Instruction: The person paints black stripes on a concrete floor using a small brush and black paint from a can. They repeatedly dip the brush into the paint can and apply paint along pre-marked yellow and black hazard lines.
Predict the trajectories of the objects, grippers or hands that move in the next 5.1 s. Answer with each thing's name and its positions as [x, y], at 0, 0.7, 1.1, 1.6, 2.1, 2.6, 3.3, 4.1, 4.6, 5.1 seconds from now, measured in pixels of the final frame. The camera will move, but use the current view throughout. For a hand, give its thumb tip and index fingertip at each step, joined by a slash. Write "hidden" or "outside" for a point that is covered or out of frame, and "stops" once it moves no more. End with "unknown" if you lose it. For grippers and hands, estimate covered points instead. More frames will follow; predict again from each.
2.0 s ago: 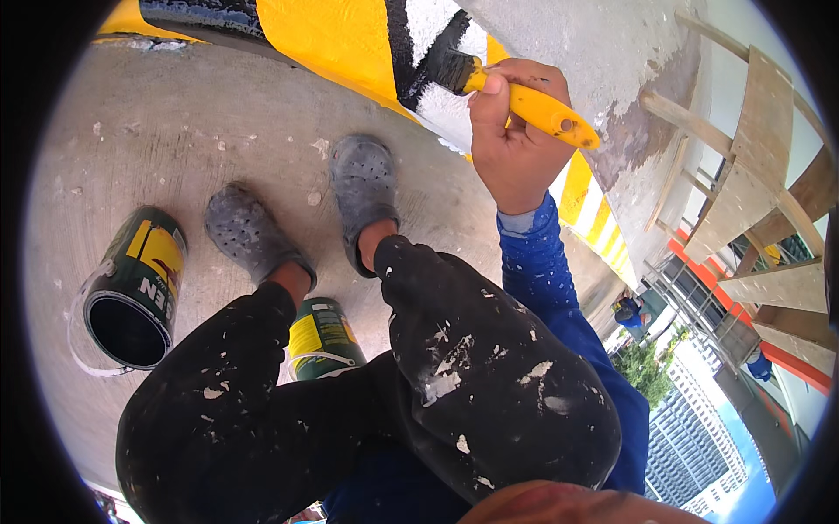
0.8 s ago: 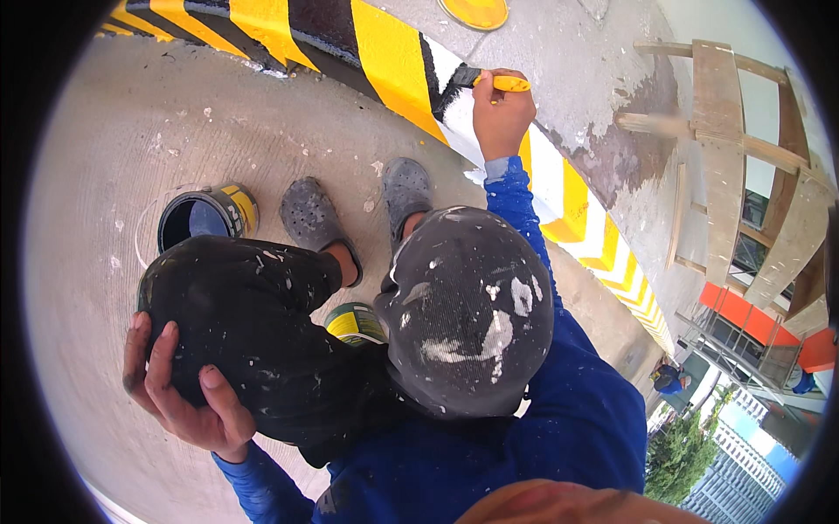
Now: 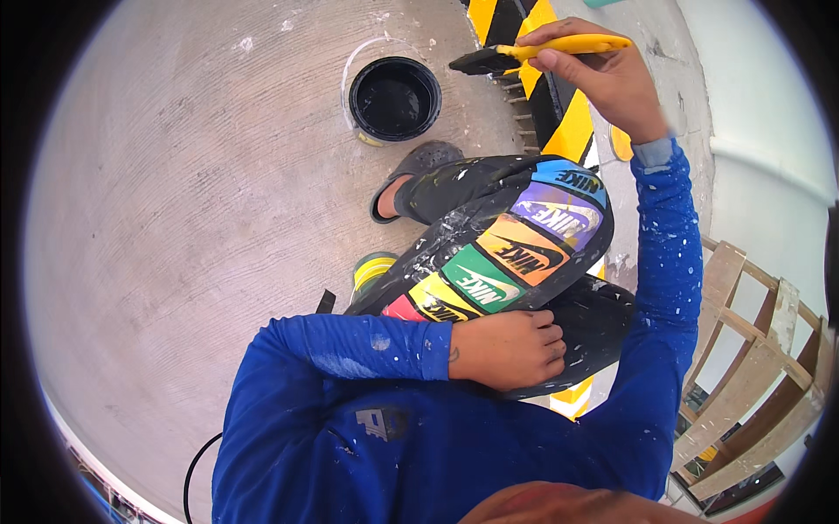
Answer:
yellow-handled paintbrush: [531, 52] [477, 97] [504, 103] [521, 136] [603, 203] [586, 308] [602, 278] [564, 242] [561, 244] [552, 249]
left hand: [533, 370]/[544, 358] [544, 346]/[545, 329] [541, 336]/[548, 315] [524, 327]/[536, 300] [576, 322]/[585, 286] [578, 334]/[578, 318] [582, 316]/[578, 299] [574, 367]/[573, 356] stops
right hand: [545, 59]/[531, 43] [474, 95]/[474, 92] [499, 106]/[499, 99] [520, 146]/[518, 127] [638, 231]/[627, 213] [581, 350]/[586, 334] [597, 299]/[599, 296] [560, 256]/[564, 257] [554, 257]/[559, 256] [547, 256]/[544, 255]

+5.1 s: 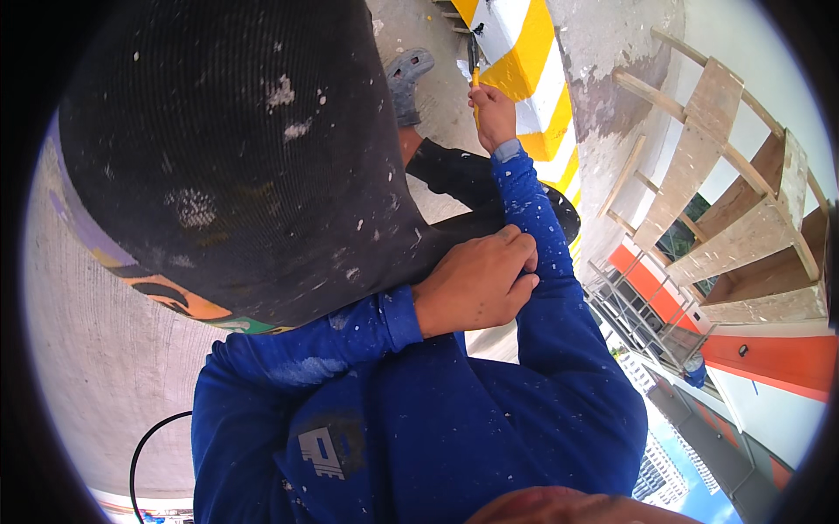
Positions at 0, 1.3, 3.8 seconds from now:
yellow-handled paintbrush: [475, 77] [483, 64] [484, 51]
right hand: [470, 89]/[468, 87] [478, 77]/[478, 77] [479, 60]/[480, 60]

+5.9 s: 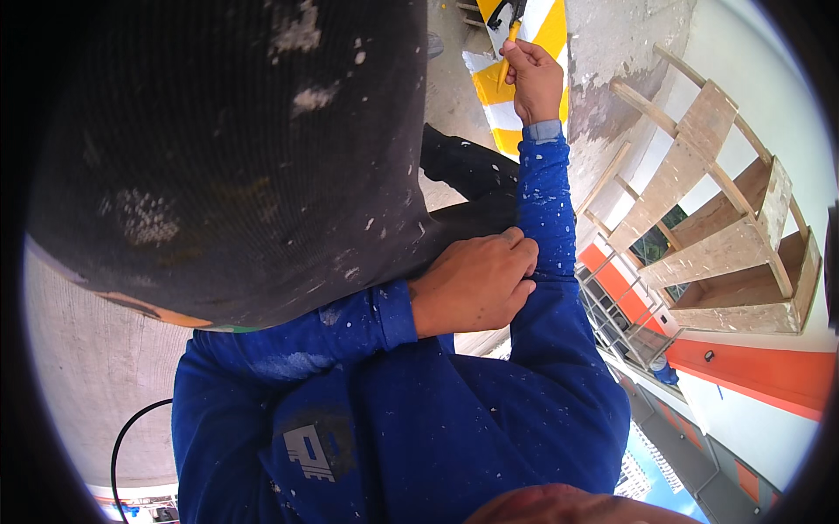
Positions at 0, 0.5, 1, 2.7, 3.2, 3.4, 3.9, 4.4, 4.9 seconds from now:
yellow-handled paintbrush: [511, 38] [516, 32] [511, 37] [501, 44] [497, 46] [498, 46] [495, 51] stops
right hand: [505, 43]/[507, 42] [509, 38]/[510, 36] [506, 45]/[506, 43] [496, 47]/[496, 57] [493, 49]/[493, 60] [493, 50]/[493, 60] [491, 52]/[490, 64] [489, 55]/[489, 67] [487, 58]/[487, 70]

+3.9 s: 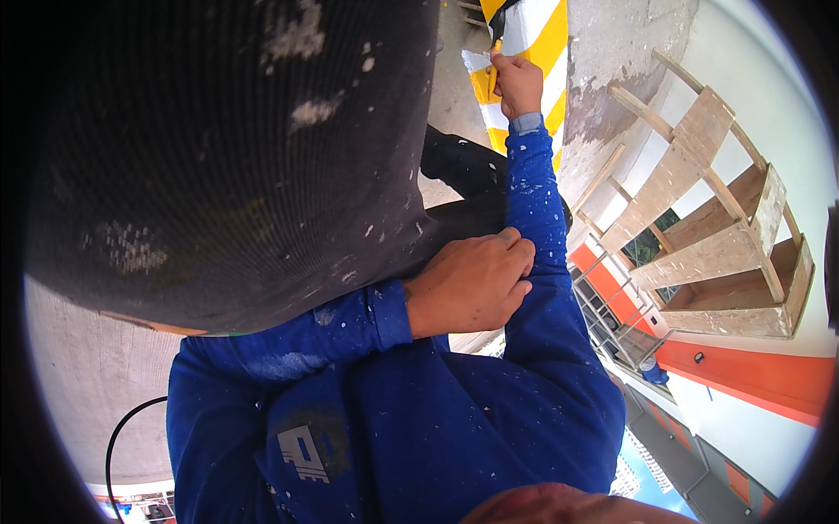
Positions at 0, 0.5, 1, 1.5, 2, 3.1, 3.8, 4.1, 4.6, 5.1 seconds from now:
yellow-handled paintbrush: [496, 51] [493, 53] [493, 57] [490, 60] [487, 66] [461, 68] [447, 43] [456, 50] [458, 58] [448, 65]
right hand: [492, 52]/[491, 64] [489, 55]/[489, 67] [487, 58]/[486, 70] [485, 60]/[484, 74] [482, 69]/[486, 80] [446, 68]/[450, 77] [432, 47]/[439, 52] [447, 48]/[451, 57] [446, 58]/[448, 64] [438, 64]/[438, 71]

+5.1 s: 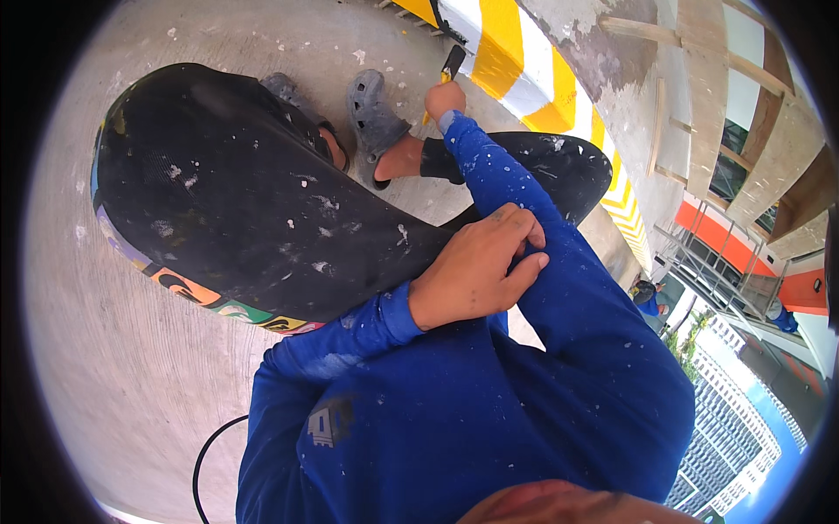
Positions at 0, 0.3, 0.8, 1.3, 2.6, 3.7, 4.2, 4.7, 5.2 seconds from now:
yellow-handled paintbrush: [444, 80] [445, 76] [445, 75] [443, 80] [418, 79] [466, 69] [465, 47] stops
right hand: [434, 84]/[440, 89] [435, 82]/[441, 87] [436, 78]/[442, 83] [432, 86]/[443, 89] [408, 89]/[416, 99] [461, 82]/[462, 82] [464, 61]/[466, 65] [459, 52]/[463, 59] [461, 58]/[466, 66]

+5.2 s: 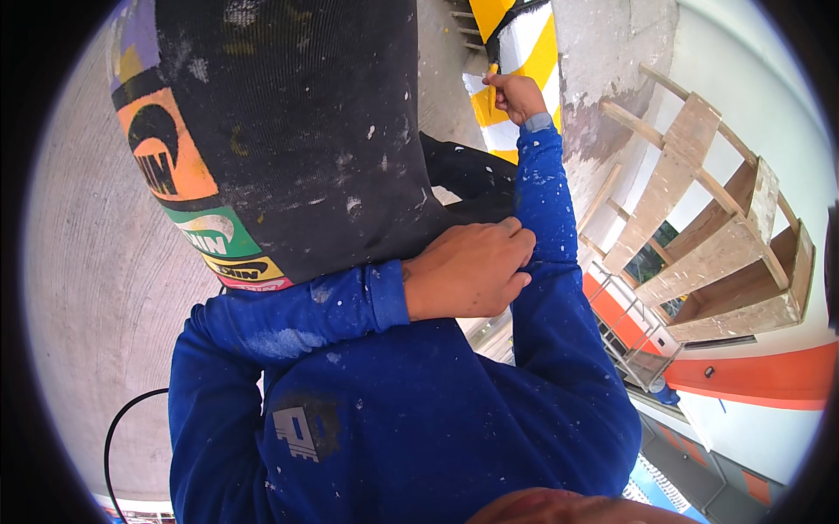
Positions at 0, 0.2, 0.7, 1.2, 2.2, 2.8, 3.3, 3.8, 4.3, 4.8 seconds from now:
yellow-handled paintbrush: [493, 72] [496, 68] [497, 66] [496, 64] [497, 63] [499, 61] [500, 59] [503, 59] [504, 55] [508, 53]
right hand: [486, 77]/[486, 85] [491, 69]/[489, 78] [490, 68]/[487, 75] [491, 66]/[485, 70] [491, 63]/[486, 67] [493, 61]/[488, 66] [494, 60]/[489, 63] [496, 58]/[491, 62] [497, 55]/[492, 60] [501, 52]/[496, 57]

